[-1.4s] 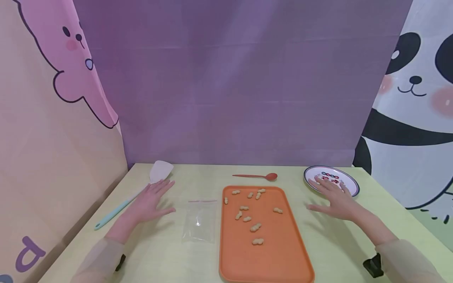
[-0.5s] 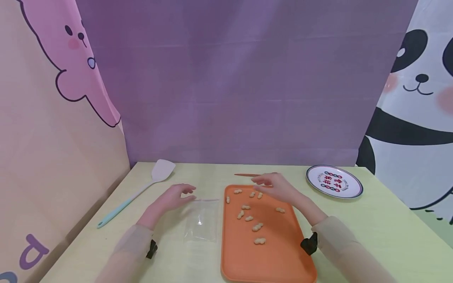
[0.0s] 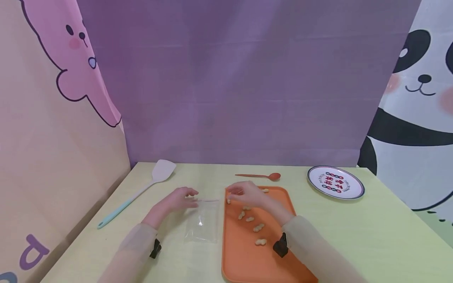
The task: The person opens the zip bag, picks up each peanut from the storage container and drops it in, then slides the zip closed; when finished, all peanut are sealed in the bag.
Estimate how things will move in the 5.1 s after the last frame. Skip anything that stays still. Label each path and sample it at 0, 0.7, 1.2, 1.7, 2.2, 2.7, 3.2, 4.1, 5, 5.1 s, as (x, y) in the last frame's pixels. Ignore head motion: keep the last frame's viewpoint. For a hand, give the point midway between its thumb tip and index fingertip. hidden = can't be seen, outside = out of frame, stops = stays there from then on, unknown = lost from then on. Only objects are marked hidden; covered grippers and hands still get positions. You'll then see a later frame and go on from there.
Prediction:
clear zip bag: (202, 220) (207, 221) (200, 225) (196, 224) (203, 211) (202, 212) (206, 203) (206, 202) stops
left hand: (208, 197) (204, 206) (205, 208) (207, 200) (215, 195) (219, 194) (217, 195) (209, 189) (225, 190) (225, 190)
right hand: (236, 192) (221, 198) (220, 200) (219, 203) (221, 197) (223, 196) (225, 192) stops

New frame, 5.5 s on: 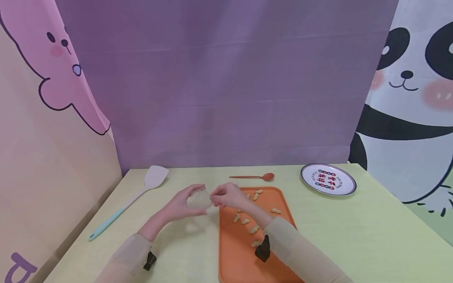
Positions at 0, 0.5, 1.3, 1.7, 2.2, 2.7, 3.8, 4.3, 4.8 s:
peanut in shell: (277, 211) (277, 211) (277, 211) (277, 211) (275, 211) (274, 212) (274, 212) (257, 199) (232, 196)
right hand: (220, 196) (224, 194) (271, 191) (284, 199) (281, 208) (279, 207) (281, 209) (266, 199) (240, 196)

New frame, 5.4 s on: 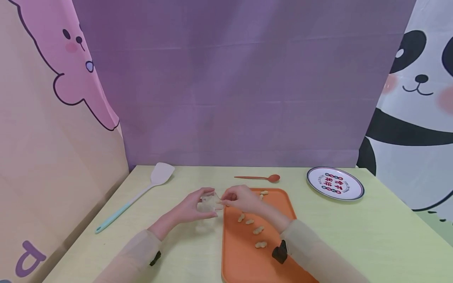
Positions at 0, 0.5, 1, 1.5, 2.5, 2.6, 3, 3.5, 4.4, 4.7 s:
peanut in shell: (264, 193) (264, 193) (264, 193) (264, 193) (264, 193) (264, 194) (263, 196) (263, 197) (259, 190) (248, 189)
right hand: (231, 201) (229, 202) (244, 199) (253, 185) (270, 190) (270, 192) (269, 193) (270, 195) (266, 189) (256, 189)

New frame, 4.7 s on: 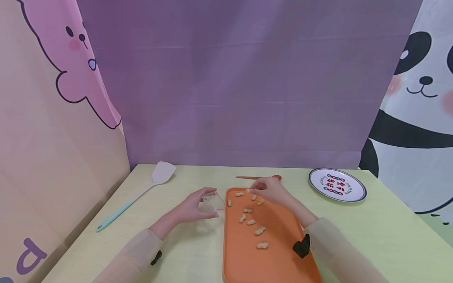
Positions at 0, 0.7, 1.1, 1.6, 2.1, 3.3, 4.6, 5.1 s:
peanut in shell: (250, 189) (222, 202) (219, 204) hidden hidden hidden hidden hidden
right hand: (258, 189) (232, 200) (229, 203) (231, 203) (243, 193) (267, 197) (267, 203) (265, 197)

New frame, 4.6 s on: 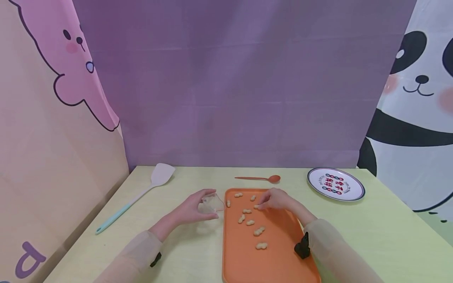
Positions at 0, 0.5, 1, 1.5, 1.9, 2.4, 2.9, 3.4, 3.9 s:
peanut in shell: (258, 207) (256, 199) (234, 197) (219, 205) (219, 207) hidden hidden hidden hidden
right hand: (266, 203) (264, 197) (243, 197) (230, 204) (230, 202) (232, 201) unknown

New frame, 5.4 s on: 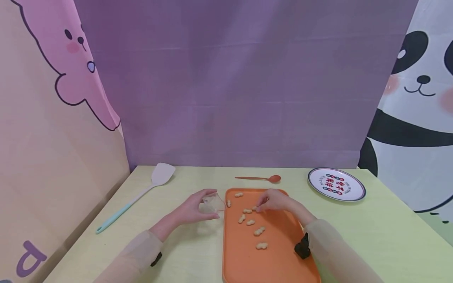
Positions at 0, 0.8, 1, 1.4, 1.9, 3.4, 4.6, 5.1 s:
peanut in shell: (255, 208) (240, 201) (228, 202) (220, 207) hidden hidden hidden hidden
right hand: (265, 206) (248, 200) (239, 202) (230, 205) (232, 205) (255, 208) (257, 209) (252, 205)

